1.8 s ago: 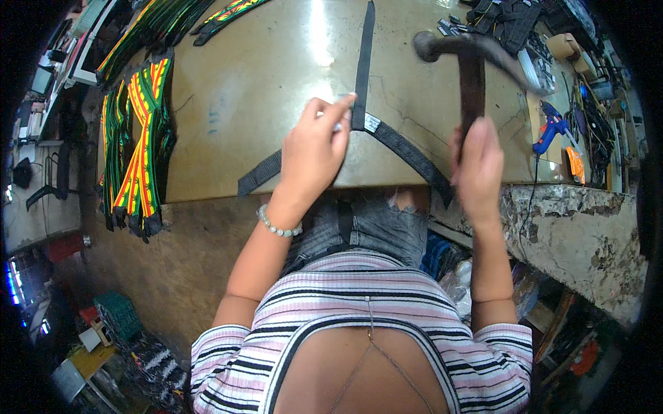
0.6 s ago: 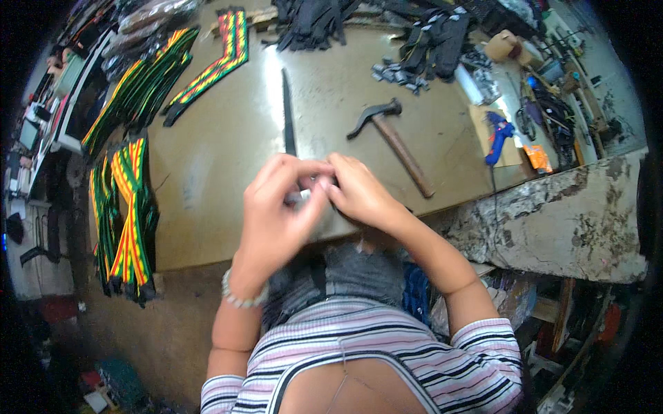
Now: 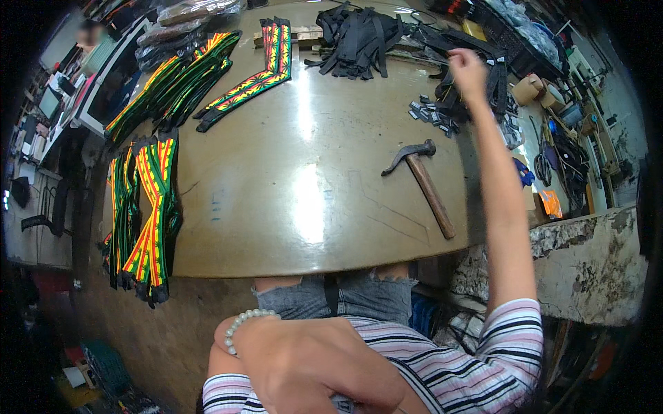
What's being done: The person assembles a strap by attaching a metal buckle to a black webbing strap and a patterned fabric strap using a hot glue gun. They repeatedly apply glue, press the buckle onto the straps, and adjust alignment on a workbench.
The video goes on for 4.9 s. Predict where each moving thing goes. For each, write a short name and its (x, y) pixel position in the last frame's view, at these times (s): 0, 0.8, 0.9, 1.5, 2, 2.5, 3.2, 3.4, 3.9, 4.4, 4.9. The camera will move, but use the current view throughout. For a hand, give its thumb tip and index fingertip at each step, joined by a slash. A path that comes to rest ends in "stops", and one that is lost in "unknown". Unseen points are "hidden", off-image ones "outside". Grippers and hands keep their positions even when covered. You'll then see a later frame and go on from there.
blue hot glue gun: (524, 174) (524, 174) (524, 174) (524, 174) (524, 174) (524, 174) (426, 150) (370, 174) (365, 156) (531, 161) (522, 176)
black webbing strap: hidden (369, 60) (368, 61) (339, 148) (334, 174) (324, 177) (328, 187) (327, 185) (327, 182) (323, 178) (323, 178)
bunch of printed labels: (328, 210) (313, 189) (316, 190) (312, 208) (315, 235) (318, 263) hidden hidden hidden (243, 143) (247, 95)
left hand: outside (337, 189)/(344, 185) (340, 191)/(347, 187) (332, 204)/(333, 206) (336, 262)/(325, 262) (328, 269)/(326, 249) (326, 271)/(327, 258) (327, 272)/(327, 258) (327, 272)/(327, 258) (265, 138)/(255, 127) (271, 91)/(251, 82)
right hand: (452, 56)/(452, 53) (364, 62)/(372, 64) (365, 62)/(374, 64) (340, 184)/(342, 187) (321, 103)/(326, 104) (366, 111)/(369, 103) (434, 162)/(439, 143) (371, 188)/(378, 156) (366, 171)/(372, 144) (524, 156)/(529, 162) (446, 141)/(425, 135)

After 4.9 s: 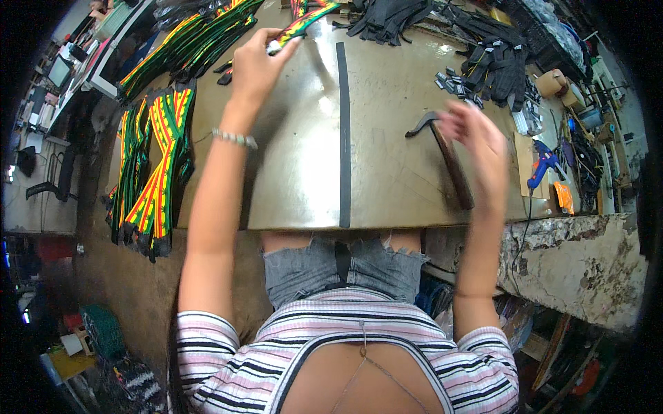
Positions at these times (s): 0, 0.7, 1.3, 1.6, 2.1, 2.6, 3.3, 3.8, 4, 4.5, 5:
blue hot glue gun: (544, 161) (544, 161) (544, 161) (544, 161) (540, 159) (474, 109) (390, 120) (393, 166) (522, 125) (541, 169) (541, 169)
V-shaped leaf-patterned strap: (302, 23) (345, 131) (341, 141) (340, 141) (340, 145) (334, 144) (335, 145) (336, 147) (344, 144) (351, 139) (342, 157)
small folded black tag: hidden hidden hidden hidden hidden hidden hidden hidden hidden (455, 85) (437, 90)
bunch of printed labels: (273, 47) (327, 221) (326, 225) (325, 227) hidden hidden hidden hidden hidden hidden hidden
left hand: (299, 43)/(278, 35) (340, 233)/(340, 220) (343, 232)/(343, 221) (342, 226)/(339, 217) (327, 159)/(329, 150) (328, 158)/(331, 150) (330, 158)/(331, 150) (328, 158)/(330, 149) (327, 159)/(329, 149) (325, 160)/(328, 150) (327, 173)/(330, 164)
right hand: (473, 108)/(452, 101) (347, 129)/(341, 114) (353, 145)/(354, 137) (355, 148)/(352, 137) (518, 146)/(533, 157) (484, 124)/(487, 117) (389, 131)/(409, 111) (403, 171)/(416, 146) (515, 136)/(519, 138) (460, 90)/(463, 86) (438, 96)/(432, 97)

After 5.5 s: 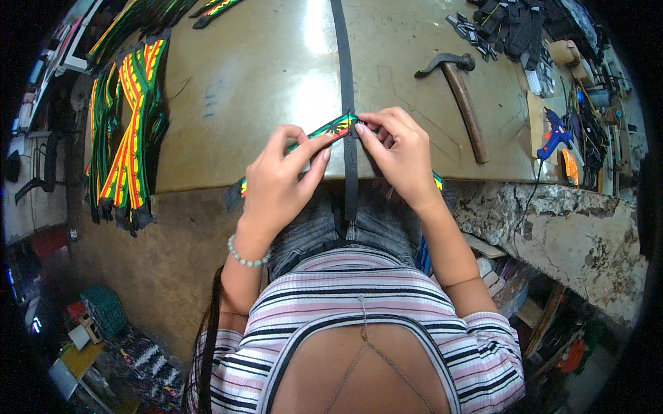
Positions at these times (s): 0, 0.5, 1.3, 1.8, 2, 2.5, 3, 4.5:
black webbing strap: (348, 106) (349, 108) (350, 102) (347, 104) (349, 93) (348, 93) (349, 92) (396, 89)
V-shaped leaf-patterned strap: (347, 121) (347, 122) (339, 126) (353, 124) (358, 127) (351, 126) (349, 128) (364, 98)
bunch of printed labels: hidden (321, 145) (320, 127) (323, 135) hidden hidden hidden (358, 153)
left hand: (326, 159)/(330, 139) (337, 155)/(338, 129) (348, 131)/(332, 118) (351, 135)/(342, 113) (350, 135)/(352, 112) (348, 132)/(350, 111) (350, 132)/(352, 110) (376, 138)/(367, 139)
right hand: (360, 128)/(361, 115) (356, 126)/(358, 111) (355, 118)/(350, 101) (343, 92)/(341, 80) (371, 96)/(368, 74) (383, 145)/(364, 128) (382, 150)/(363, 130) (383, 101)/(363, 108)

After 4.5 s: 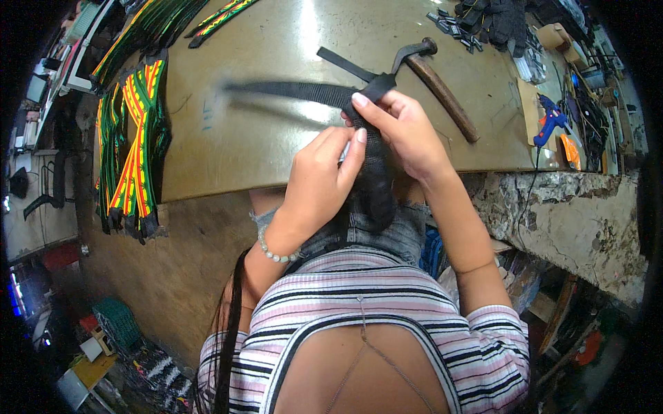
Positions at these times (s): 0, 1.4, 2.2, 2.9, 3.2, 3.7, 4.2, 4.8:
blue hot glue gun: (550, 119) (550, 119) (552, 100) (392, 76) (389, 86) (488, 80) (545, 121) (545, 121)
black webbing strap: (375, 88) (337, 124) (337, 136) (337, 136) (336, 138) (333, 133) stops
V-shaped leaf-patterned strap: (347, 100) (342, 118) (333, 116) stops
bunch of printed labels: (344, 152) hidden (304, 142) (299, 137) (297, 135) (293, 131) (321, 165) (320, 159)
black and white printed label: hidden hidden hidden hidden hidden hidden (327, 141) (352, 139)
left hand: (359, 137)/(352, 138) (326, 120)/(332, 109) (317, 126)/(316, 120) (324, 125)/(323, 118) (324, 124)/(323, 118) (313, 120)/(304, 104) (308, 108)/(317, 79) (342, 159)/(334, 107)
right hand: (364, 101)/(348, 110) (356, 155)/(345, 140) (542, 109)/(554, 110) (388, 87)/(401, 79) (386, 98)/(395, 82) (493, 93)/(484, 94) (434, 132)/(418, 127) (370, 130)/(366, 135)

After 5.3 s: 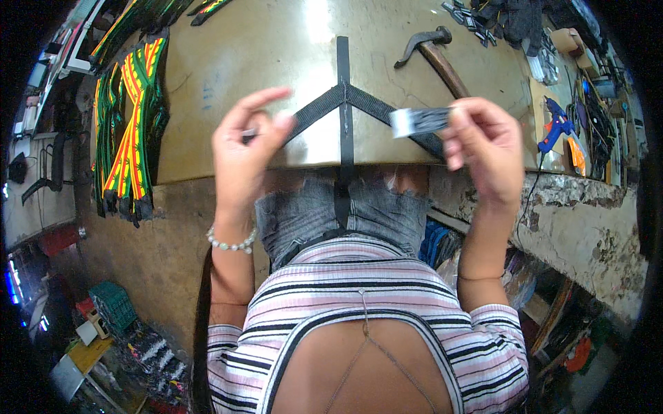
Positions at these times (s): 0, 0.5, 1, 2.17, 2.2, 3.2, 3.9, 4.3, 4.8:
hammer with wooden handle: (440, 67) (440, 67) (440, 67) (440, 67) (440, 67) (440, 67) (448, 70) (399, 86) (447, 60)
black webbing strap: (346, 124) (346, 124) (346, 124) (346, 124) (346, 124) (359, 103) (345, 69) (345, 69) (353, 67)
V-shaped leaf-patterned strap: (344, 93) (344, 93) (344, 93) (344, 93) (344, 93) (346, 99) (349, 100) (348, 100) (356, 104)
bunch of printed labels: (250, 135) (313, 144) (310, 152) (314, 102) (315, 103) hidden (328, 116) (310, 110) (322, 123)
black and white printed label: (420, 121) (375, 134) (369, 135) (339, 94) (338, 95) (337, 106) (336, 99) (335, 100) (340, 102)
left hand: (295, 114)/(288, 90) (360, 142)/(355, 134) (359, 146)/(357, 129) (336, 99)/(323, 95) (335, 100)/(323, 95) (342, 107)/(338, 98) (330, 103)/(334, 83) (316, 101)/(317, 80) (343, 119)/(332, 98)
right hand: (437, 101)/(427, 100) (378, 137)/(373, 131) (375, 144)/(370, 134) (342, 95)/(356, 89) (344, 100)/(358, 91) (359, 83)/(350, 78) (448, 79)/(462, 85) (388, 117)/(404, 124) (432, 87)/(442, 75)

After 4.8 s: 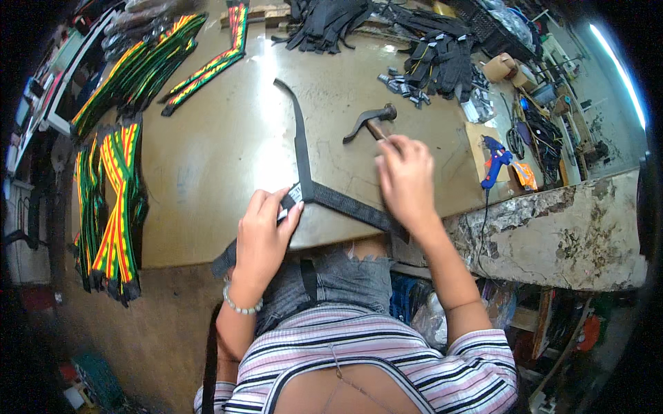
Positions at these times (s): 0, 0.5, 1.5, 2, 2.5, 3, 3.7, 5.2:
blue hot glue gun: (495, 158) (495, 158) (495, 158) (495, 158) (495, 158) (499, 154) (327, 149) (490, 142)
black webbing strap: (302, 160) outside hidden hidden hidden hidden hidden hidden
V-shaped leaf-patterned strap: (309, 193) (470, 28) hidden hidden hidden hidden hidden hidden
bunch of printed labels: (282, 213) (272, 232) (273, 206) (284, 240) hidden hidden (272, 246) hidden
black and white printed label: (295, 194) outside hidden hidden hidden hidden hidden hidden
black webbing strap: hidden hidden (289, 139) (299, 156) (288, 160) (289, 170) (291, 169) (285, 149)
V-shaped leaf-patterned strap: (234, 52) (234, 52) (234, 52) hidden hidden hidden hidden (222, 37)
left hand: (300, 208)/(288, 190) (283, 214)/(279, 205) (298, 194)/(299, 196) (301, 235)/(293, 229) (300, 241)/(296, 225) (301, 253)/(298, 230) (301, 255)/(299, 234) (217, 62)/(196, 55)
right hand: (372, 165)/(380, 151) (457, 12)/(455, 16) (311, 194)/(305, 204) (292, 84)/(293, 88) (294, 58)/(302, 58) (495, 150)/(507, 157) (332, 159)/(346, 140) (381, 95)/(363, 91)

